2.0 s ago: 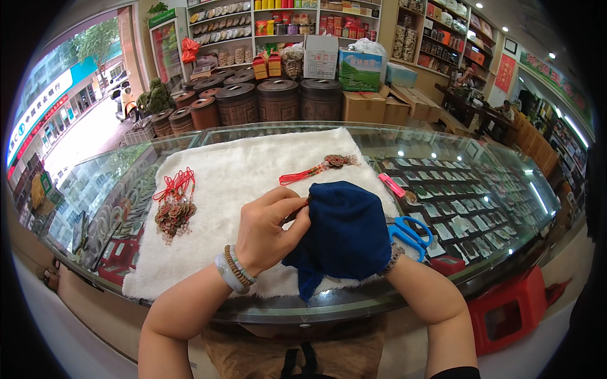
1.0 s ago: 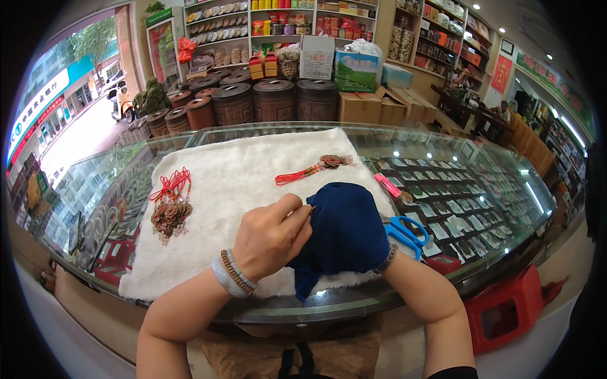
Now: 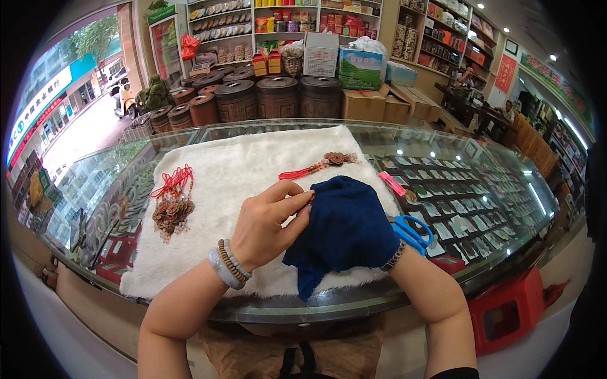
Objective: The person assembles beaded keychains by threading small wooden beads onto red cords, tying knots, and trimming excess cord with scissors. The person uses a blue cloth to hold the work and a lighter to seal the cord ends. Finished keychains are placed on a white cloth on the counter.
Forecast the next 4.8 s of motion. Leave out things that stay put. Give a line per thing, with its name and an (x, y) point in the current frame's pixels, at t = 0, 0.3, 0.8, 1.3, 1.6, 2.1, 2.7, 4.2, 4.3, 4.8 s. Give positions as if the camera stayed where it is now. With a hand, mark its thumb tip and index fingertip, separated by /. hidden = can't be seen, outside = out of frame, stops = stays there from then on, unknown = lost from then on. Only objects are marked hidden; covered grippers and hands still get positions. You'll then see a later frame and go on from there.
coin keychain with red cord: (311, 198) (312, 199) (313, 201) (315, 202) (299, 211) (303, 210) (311, 203) hidden hidden (297, 200)
right hand: (309, 232)/(315, 222) (313, 230)/(318, 222) (315, 232)/(324, 222) (316, 227)/(319, 215) (316, 228)/(318, 218) (316, 232)/(317, 220) (309, 238)/(312, 227) (320, 229)/(321, 217) (320, 229)/(321, 218) (325, 219)/(335, 208)

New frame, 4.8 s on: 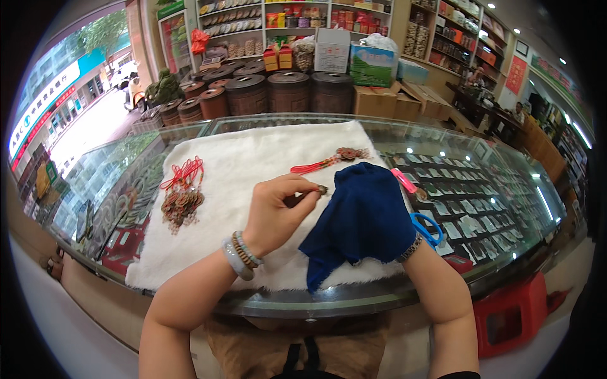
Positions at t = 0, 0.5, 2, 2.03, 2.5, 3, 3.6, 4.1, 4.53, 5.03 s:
coin keychain with red cord: (309, 193) (307, 204) (300, 180) (300, 180) (296, 173) (320, 190) (318, 203) (318, 187) (327, 191) (320, 191)
left hand: (316, 195)/(319, 191) (316, 203)/(316, 201) (306, 189)/(310, 173) (305, 187)/(309, 171) (296, 174)/(299, 169) (320, 196)/(326, 188) (325, 207)/(326, 206) (311, 180)/(310, 190) (322, 181)/(321, 200) (320, 184)/(322, 199)
right hand: (336, 214)/(346, 203) (324, 222)/(330, 213) (323, 233)/(333, 228) (323, 232)/(334, 227) (327, 231)/(339, 219) (323, 227)/(334, 218) (324, 225)/(335, 218) (323, 233)/(327, 222) (320, 222)/(321, 208) (323, 216)/(324, 210)

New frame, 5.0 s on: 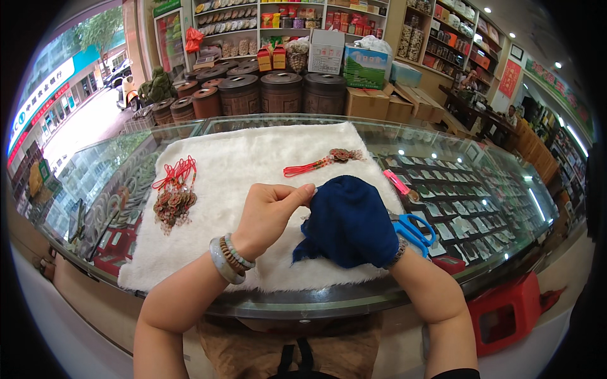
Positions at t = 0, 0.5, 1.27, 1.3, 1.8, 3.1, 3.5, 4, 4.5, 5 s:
coin keychain with red cord: (314, 191) (314, 193) (312, 196) (311, 195) (317, 184) (310, 189) (317, 194) (322, 194) (332, 185) (331, 186)
left hand: (314, 185)/(315, 200) (298, 176)/(304, 197) (293, 173)/(302, 196) (293, 173)/(302, 195) (294, 169)/(291, 174) (312, 202)/(315, 196) (311, 207)/(317, 195) (312, 205)/(317, 195) (325, 199)/(327, 196) (327, 197)/(330, 188)
right hand: (316, 217)/(318, 211) (316, 241)/(328, 232) (311, 238)/(327, 227) (309, 242)/(328, 229) (319, 232)/(330, 224) (312, 237)/(326, 225) (312, 242)/(328, 231) (311, 244)/(326, 232) (316, 232)/(326, 226) (319, 233)/(326, 229)

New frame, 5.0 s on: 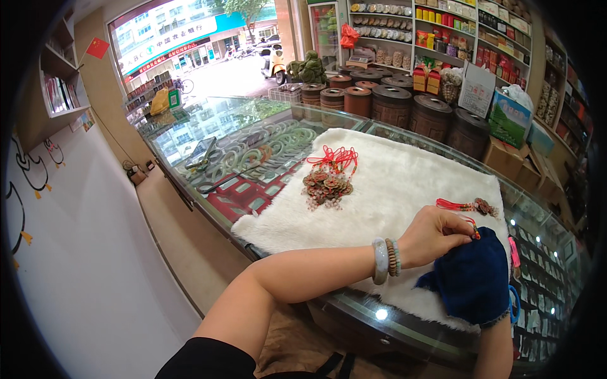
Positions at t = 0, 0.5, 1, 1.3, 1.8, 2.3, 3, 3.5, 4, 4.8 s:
dark blue cloth: (471, 278) (473, 277) (471, 275) (476, 266) (477, 267) (474, 267) stops
coin keychain with red cord: (474, 232) (476, 236) (469, 234) (446, 229) (447, 245) (445, 245) (446, 253) (448, 253) (443, 256) (444, 256)
left hand: (467, 241)/(472, 234) (467, 247)/(472, 241) (461, 238)/(465, 237) (454, 214)/(459, 215) (456, 235)/(459, 235) (458, 233)/(464, 223) (455, 240)/(466, 228) (456, 241)/(467, 228) (455, 245)/(463, 233) (454, 245)/(462, 231)
right hand: (446, 269)/(454, 269) (444, 271)/(453, 267) (433, 281)/(451, 274) (446, 263)/(463, 256) (452, 259)/(463, 254) (452, 251)/(459, 248) (444, 263)/(458, 255) (447, 263)/(457, 258) (443, 263)/(453, 263) (446, 261)/(453, 261)

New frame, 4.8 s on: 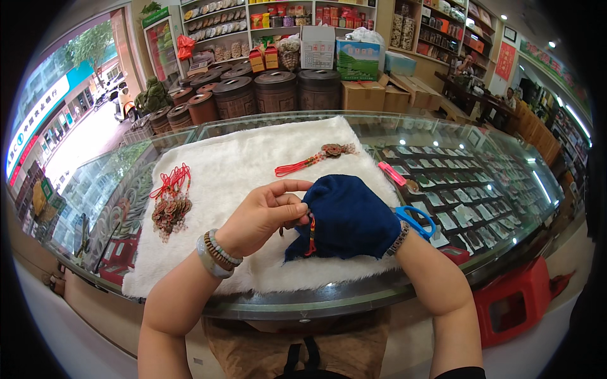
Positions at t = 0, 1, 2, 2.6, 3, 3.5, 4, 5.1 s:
dark blue cloth: (346, 218) (344, 216) (346, 216) (340, 219) (342, 219) (352, 210) (338, 223) (363, 206)
coin keychain with red cord: (302, 221) (303, 217) (301, 214) (293, 218) (292, 221) (292, 210) (283, 224) (303, 192)
left hand: (302, 206)/(310, 187) (303, 205)/(310, 177) (302, 196)/(314, 180) (302, 201)/(304, 178) (303, 202)/(306, 184) (298, 191)/(303, 177) (300, 194)/(305, 186) (297, 185)/(306, 202)
right hand: (307, 224)/(315, 220) (308, 219)/(316, 213) (310, 213)/(315, 209) (305, 225)/(314, 214) (309, 228)/(318, 220) (318, 208)/(336, 202) (301, 235)/(309, 226) (334, 208)/(349, 194)

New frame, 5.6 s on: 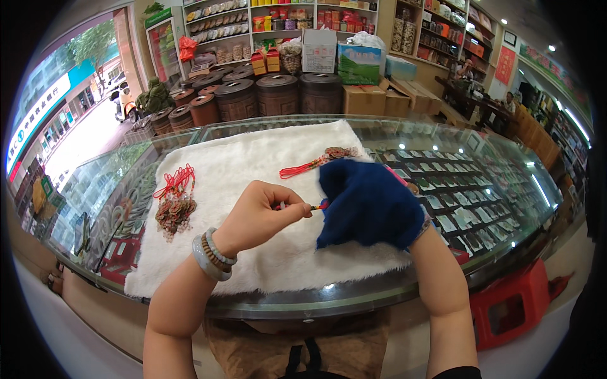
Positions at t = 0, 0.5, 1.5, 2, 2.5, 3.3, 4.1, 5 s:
dark blue cloth: (368, 204) (368, 215) (415, 176) (414, 175) (417, 164) (421, 158) (388, 178) (349, 225)
coin keychain with red cord: (308, 208) (279, 181) (174, 207) (173, 203) hidden hidden hidden hidden
coin keychain with red cord: (335, 153) (335, 153) (335, 153) (335, 153) (335, 153) (335, 153) (325, 161) (315, 203)
left hand: (307, 207)/(306, 215) (268, 173)/(272, 184) (178, 175)/(170, 186) (176, 178)/(165, 183) (194, 188)/(165, 189) (313, 151)/(314, 146) (328, 154)/(335, 154) (307, 200)/(314, 178)
right hand: (335, 231)/(342, 200) (337, 223)/(342, 211) (404, 164)/(424, 134) (397, 162)/(403, 140) (401, 145)/(414, 118) (430, 147)/(442, 132) (344, 168)/(350, 155) (310, 219)/(314, 222)

